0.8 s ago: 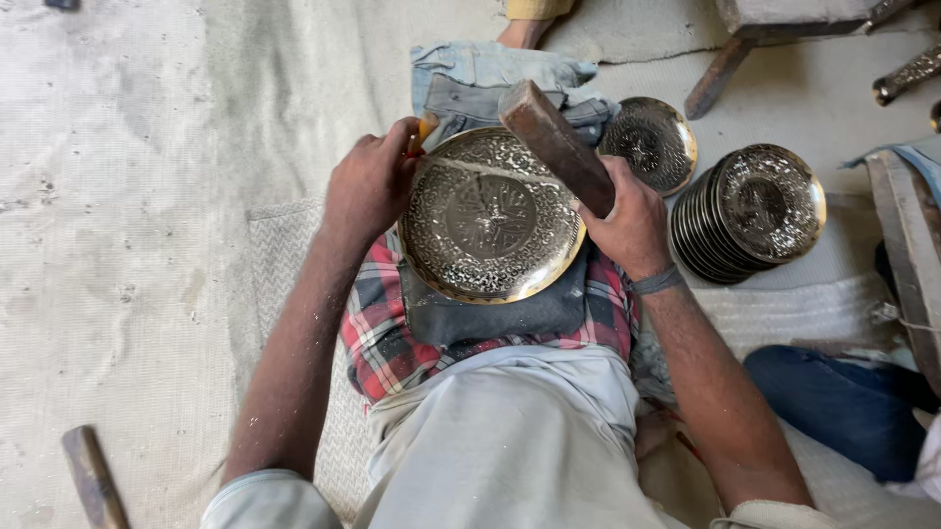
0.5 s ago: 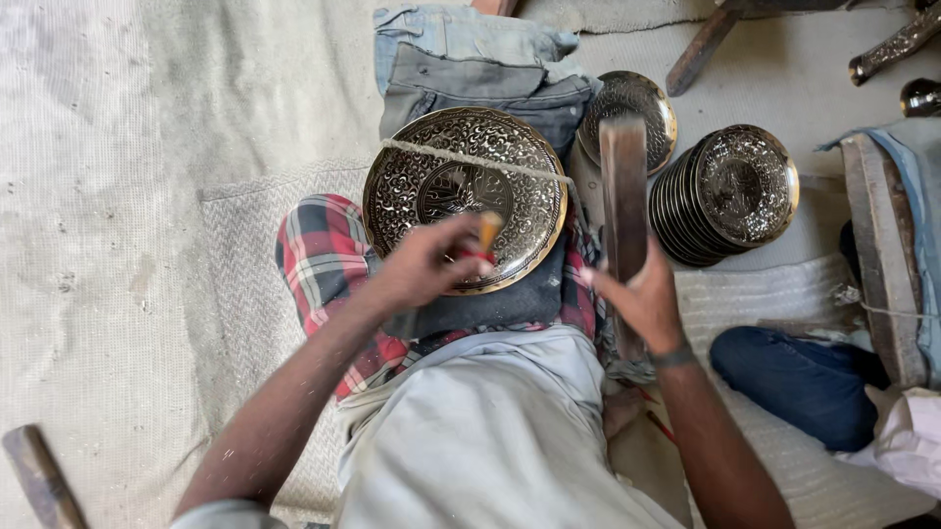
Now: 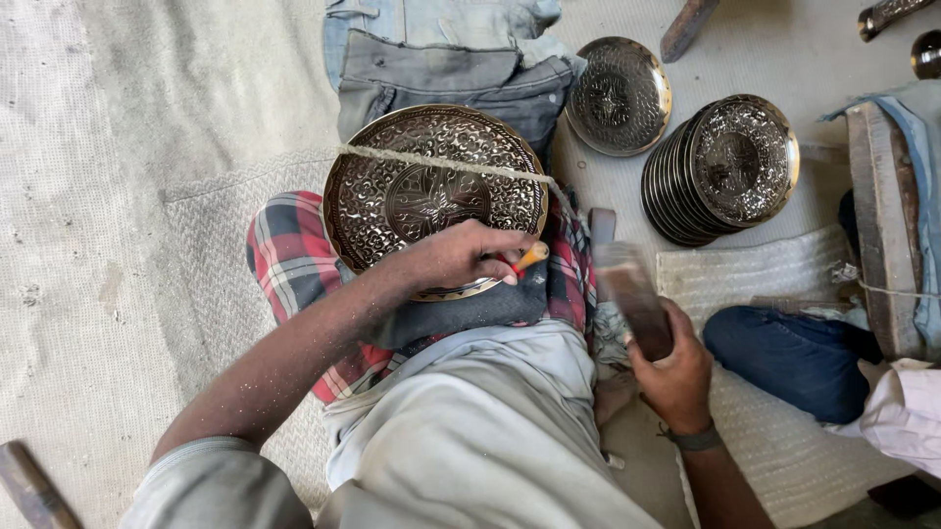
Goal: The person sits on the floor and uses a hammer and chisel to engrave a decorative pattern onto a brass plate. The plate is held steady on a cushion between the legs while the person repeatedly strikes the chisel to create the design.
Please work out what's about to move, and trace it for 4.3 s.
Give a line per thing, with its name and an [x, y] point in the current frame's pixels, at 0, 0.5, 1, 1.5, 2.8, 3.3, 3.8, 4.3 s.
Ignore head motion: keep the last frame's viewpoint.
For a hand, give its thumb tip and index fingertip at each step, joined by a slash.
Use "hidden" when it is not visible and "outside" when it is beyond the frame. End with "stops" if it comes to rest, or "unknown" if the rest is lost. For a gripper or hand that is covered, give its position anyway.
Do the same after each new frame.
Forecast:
small chisel with orange and red handle: [526, 260] [523, 287] [520, 282] [519, 272] [502, 267] [504, 298] [503, 302] [504, 291]
dark wooden bar mallet: [638, 307] [666, 317] [621, 292] [638, 277] [612, 261] [598, 330] [585, 320] [636, 298]
left hand: [513, 282]/[539, 245] [509, 296]/[542, 277] [503, 297]/[537, 275] [503, 294]/[531, 259] [494, 287]/[518, 250] [490, 307]/[521, 293] [481, 311]/[520, 293] [482, 307]/[519, 279]
right hand: [631, 338]/[661, 301] [639, 324]/[671, 294] [632, 329]/[653, 289] [629, 313]/[647, 270] [629, 311]/[641, 261] [602, 357]/[624, 325] [602, 354]/[617, 318] [598, 345]/[619, 311]

